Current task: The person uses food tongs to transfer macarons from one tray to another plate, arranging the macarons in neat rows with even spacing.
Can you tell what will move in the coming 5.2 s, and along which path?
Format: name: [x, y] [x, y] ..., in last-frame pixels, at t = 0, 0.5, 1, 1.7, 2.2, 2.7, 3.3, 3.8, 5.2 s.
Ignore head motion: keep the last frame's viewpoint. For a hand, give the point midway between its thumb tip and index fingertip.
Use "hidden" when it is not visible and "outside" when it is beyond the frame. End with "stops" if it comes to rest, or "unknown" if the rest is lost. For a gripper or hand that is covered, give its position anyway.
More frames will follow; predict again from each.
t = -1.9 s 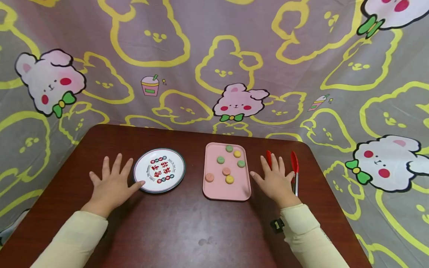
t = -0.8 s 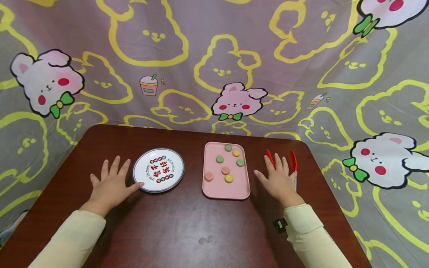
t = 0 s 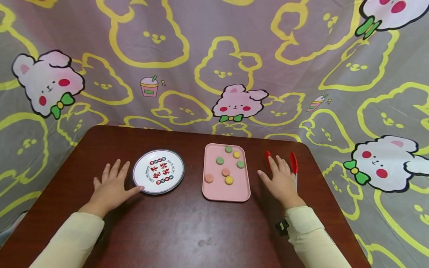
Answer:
right hand: [264, 164] [269, 166] [275, 170] [281, 173] [284, 174] [285, 177] [285, 178] [287, 180] [288, 184]

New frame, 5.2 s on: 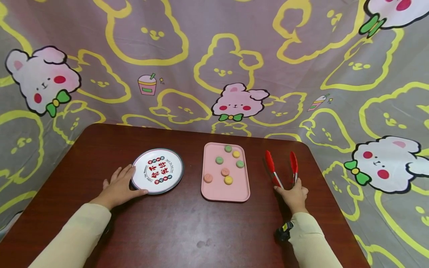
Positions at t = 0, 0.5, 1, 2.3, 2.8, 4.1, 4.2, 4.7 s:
red-tipped metal tongs: [284, 174] [284, 174] [285, 174] [275, 171] [270, 172] [256, 173] [256, 173] [251, 176]
right hand: [288, 184] [286, 184] [288, 184] [279, 178] [276, 178] [264, 179] [263, 179] [259, 182]

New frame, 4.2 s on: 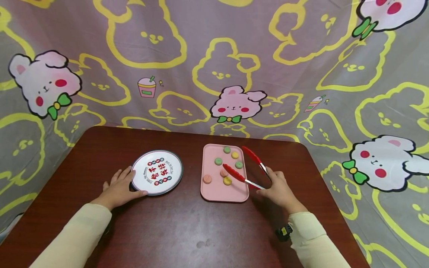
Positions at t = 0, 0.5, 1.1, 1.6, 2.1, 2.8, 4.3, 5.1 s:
red-tipped metal tongs: [254, 173] [250, 176] [246, 177] [243, 178] [241, 180] [238, 182] [233, 185] [232, 185]
right hand: [262, 179] [257, 182] [254, 183] [251, 184] [249, 185] [247, 186] [241, 188] [240, 188]

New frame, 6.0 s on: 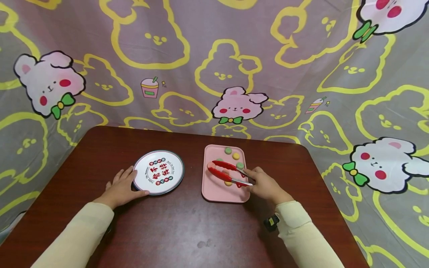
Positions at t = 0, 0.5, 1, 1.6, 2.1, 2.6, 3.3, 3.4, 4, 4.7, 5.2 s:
red-tipped metal tongs: [235, 176] [231, 173] [227, 171] [222, 167] [218, 165] [213, 163] [205, 163] [204, 163] [198, 161] [191, 162] [187, 163]
pink macaron: [211, 165] [207, 163] [202, 160] [198, 157] [193, 155] [189, 154] [181, 153] [180, 153] [175, 152] [168, 154] [164, 155]
right hand: [243, 179] [240, 178] [235, 175] [230, 171] [224, 170] [218, 169] [212, 167] [211, 166] [204, 165] [198, 166] [194, 167]

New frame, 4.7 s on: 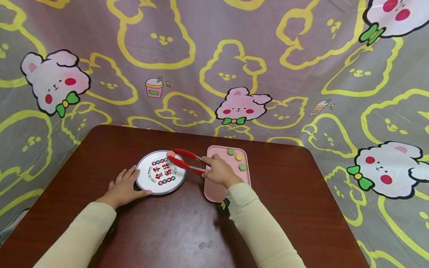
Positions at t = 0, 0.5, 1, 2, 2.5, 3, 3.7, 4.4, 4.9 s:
red-tipped metal tongs: [194, 162] [190, 163] [187, 164] [181, 164] stops
pink macaron: [171, 154] [167, 155] [164, 156] [161, 156] stops
right hand: [201, 167] [197, 167] [194, 168] [188, 168] stops

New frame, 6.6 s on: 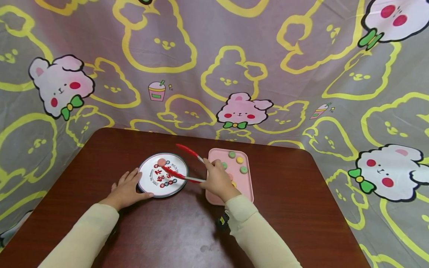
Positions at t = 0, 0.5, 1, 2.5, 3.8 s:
red-tipped metal tongs: [192, 167] [197, 168] [202, 169] [223, 178] [242, 185]
right hand: [202, 171] [207, 173] [212, 175] [233, 185] [252, 192]

